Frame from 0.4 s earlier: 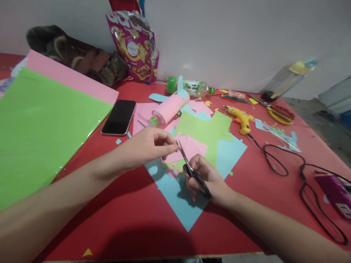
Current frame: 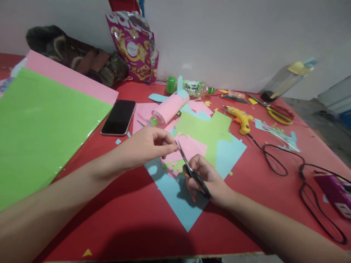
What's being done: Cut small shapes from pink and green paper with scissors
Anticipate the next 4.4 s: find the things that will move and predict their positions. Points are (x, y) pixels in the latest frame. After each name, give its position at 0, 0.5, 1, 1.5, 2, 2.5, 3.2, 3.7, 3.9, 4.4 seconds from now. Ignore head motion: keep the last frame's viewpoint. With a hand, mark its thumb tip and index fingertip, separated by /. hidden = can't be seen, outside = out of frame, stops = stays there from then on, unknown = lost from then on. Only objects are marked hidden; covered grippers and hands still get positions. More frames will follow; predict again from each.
small pink paper piece: (178, 148) (178, 148) (181, 150) (181, 149) (180, 148) (181, 149) (185, 154) stops
left hand: (180, 148)/(174, 154) (180, 147)/(174, 153) (182, 150)/(178, 157) (182, 150)/(177, 156) (182, 149)/(176, 154) (183, 149)/(178, 156) (188, 154)/(180, 162) stops
right hand: (188, 180)/(194, 169) (187, 180)/(194, 169) (193, 181)/(194, 170) (193, 182)/(194, 170) (191, 182)/(195, 170) (193, 181)/(195, 171) (196, 178)/(194, 170) (195, 178)/(194, 171) stops

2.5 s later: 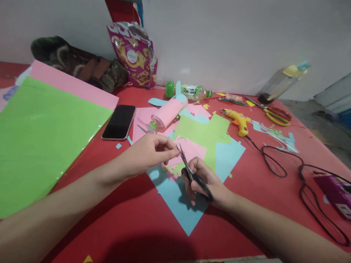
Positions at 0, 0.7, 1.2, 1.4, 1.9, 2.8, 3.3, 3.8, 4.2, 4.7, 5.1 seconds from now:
black-handled scissors: (191, 174) (192, 174) (192, 174) (191, 174) (191, 172) (196, 168) (197, 166) (196, 166) (191, 174) stops
small pink paper piece: (180, 153) (183, 157) (184, 158) (183, 157) (182, 156) (183, 185) (184, 174) (182, 157) (176, 148) (177, 151) (177, 153)
left hand: (182, 152)/(177, 159) (187, 157)/(179, 166) (187, 158)/(181, 166) (187, 157)/(180, 166) (186, 158)/(179, 166) (181, 188)/(174, 193) (182, 170)/(180, 178) (184, 157)/(180, 164) (176, 148)/(172, 153) (174, 151)/(171, 157) (174, 153)/(171, 159)
right hand: (192, 184)/(194, 174) (194, 181)/(193, 173) (194, 181)/(193, 174) (193, 181)/(194, 174) (192, 181)/(194, 173) (182, 189)/(197, 168) (184, 180)/(201, 166) (191, 176)/(199, 166) (191, 183)/(193, 175) stops

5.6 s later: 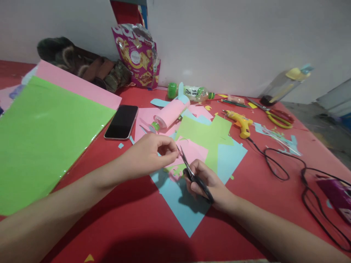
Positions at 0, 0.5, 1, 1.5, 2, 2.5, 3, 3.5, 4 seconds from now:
small pink paper piece: (179, 153) (179, 152) (179, 146) (179, 149) (179, 149) (179, 149) (180, 152) (184, 156) (186, 155)
left hand: (177, 154)/(174, 159) (178, 153)/(175, 158) (179, 146)/(172, 154) (179, 150)/(175, 156) (179, 149)/(175, 156) (180, 150)/(176, 157) (181, 152)/(176, 159) (185, 156)/(180, 165) (188, 156)/(183, 167)

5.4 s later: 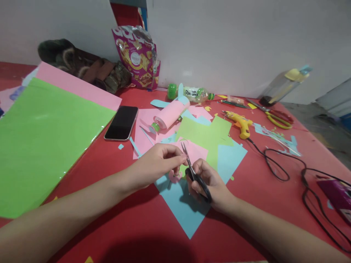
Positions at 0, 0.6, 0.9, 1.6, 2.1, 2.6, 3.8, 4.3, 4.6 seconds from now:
black-handled scissors: (194, 172) (202, 165) (207, 165) (204, 165) (208, 162) (216, 152) (205, 159) stops
small pink paper piece: (186, 156) (188, 165) (190, 177) (187, 175) (192, 171) (189, 168) stops
left hand: (188, 157)/(184, 168) (189, 164)/(185, 173) (188, 178)/(184, 187) (181, 169)/(182, 177) (195, 172)/(190, 180) (185, 169)/(184, 176) (190, 170)/(188, 173) (188, 165)/(185, 171) (190, 168)/(186, 172)
right hand: (193, 182)/(198, 174) (203, 173)/(204, 165) (193, 174)/(208, 164) (190, 175)/(206, 165) (192, 172)/(210, 163) (201, 159)/(215, 154) (192, 170)/(207, 159) stops

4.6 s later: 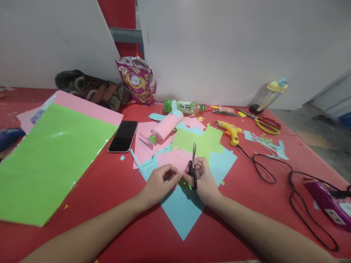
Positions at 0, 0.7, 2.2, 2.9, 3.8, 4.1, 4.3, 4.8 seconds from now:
black-handled scissors: (193, 167) (195, 162) (193, 158) (193, 160) (213, 157) (211, 157) (209, 156) (206, 159)
pink paper sheet with a round cutout: (175, 160) (175, 160) (175, 160) (176, 160) (186, 155) (184, 157) (183, 160) (180, 162)
left hand: (181, 175)/(179, 178) (180, 172)/(177, 177) (167, 167)/(168, 171) (167, 168)/(168, 171) (166, 165)/(168, 168) (169, 168)/(170, 171) (170, 167)/(168, 169) (168, 165)/(163, 167)
right hand: (181, 177)/(195, 167) (186, 168)/(197, 162) (195, 165)/(196, 157) (196, 165)/(196, 157) (205, 157)/(217, 157) (201, 159)/(216, 155) (199, 160)/(213, 153) (196, 165)/(209, 157)

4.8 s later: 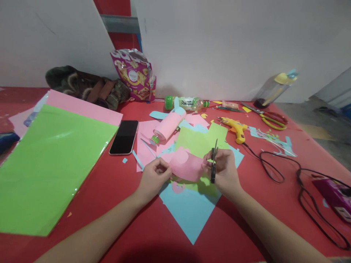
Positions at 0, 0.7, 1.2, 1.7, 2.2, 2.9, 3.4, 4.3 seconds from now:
black-handled scissors: (214, 161) (213, 158) (208, 159) (207, 157) (202, 158) (190, 172) stops
pink paper sheet with a round cutout: (187, 165) (191, 167) (185, 146) (190, 149) (188, 148) (179, 131) (180, 135) (183, 136)
left hand: (173, 168)/(168, 170) (180, 175)/(176, 177) (181, 160)/(174, 163) (193, 161)/(189, 163) (191, 159)/(188, 162) (179, 147)/(176, 149) (183, 152)/(180, 153) (182, 150)/(180, 152)
right hand: (203, 167)/(217, 159) (205, 161)/(218, 156) (195, 161)/(211, 156) (196, 159)/(210, 156) (191, 160)/(204, 158) (181, 171)/(191, 170) stops

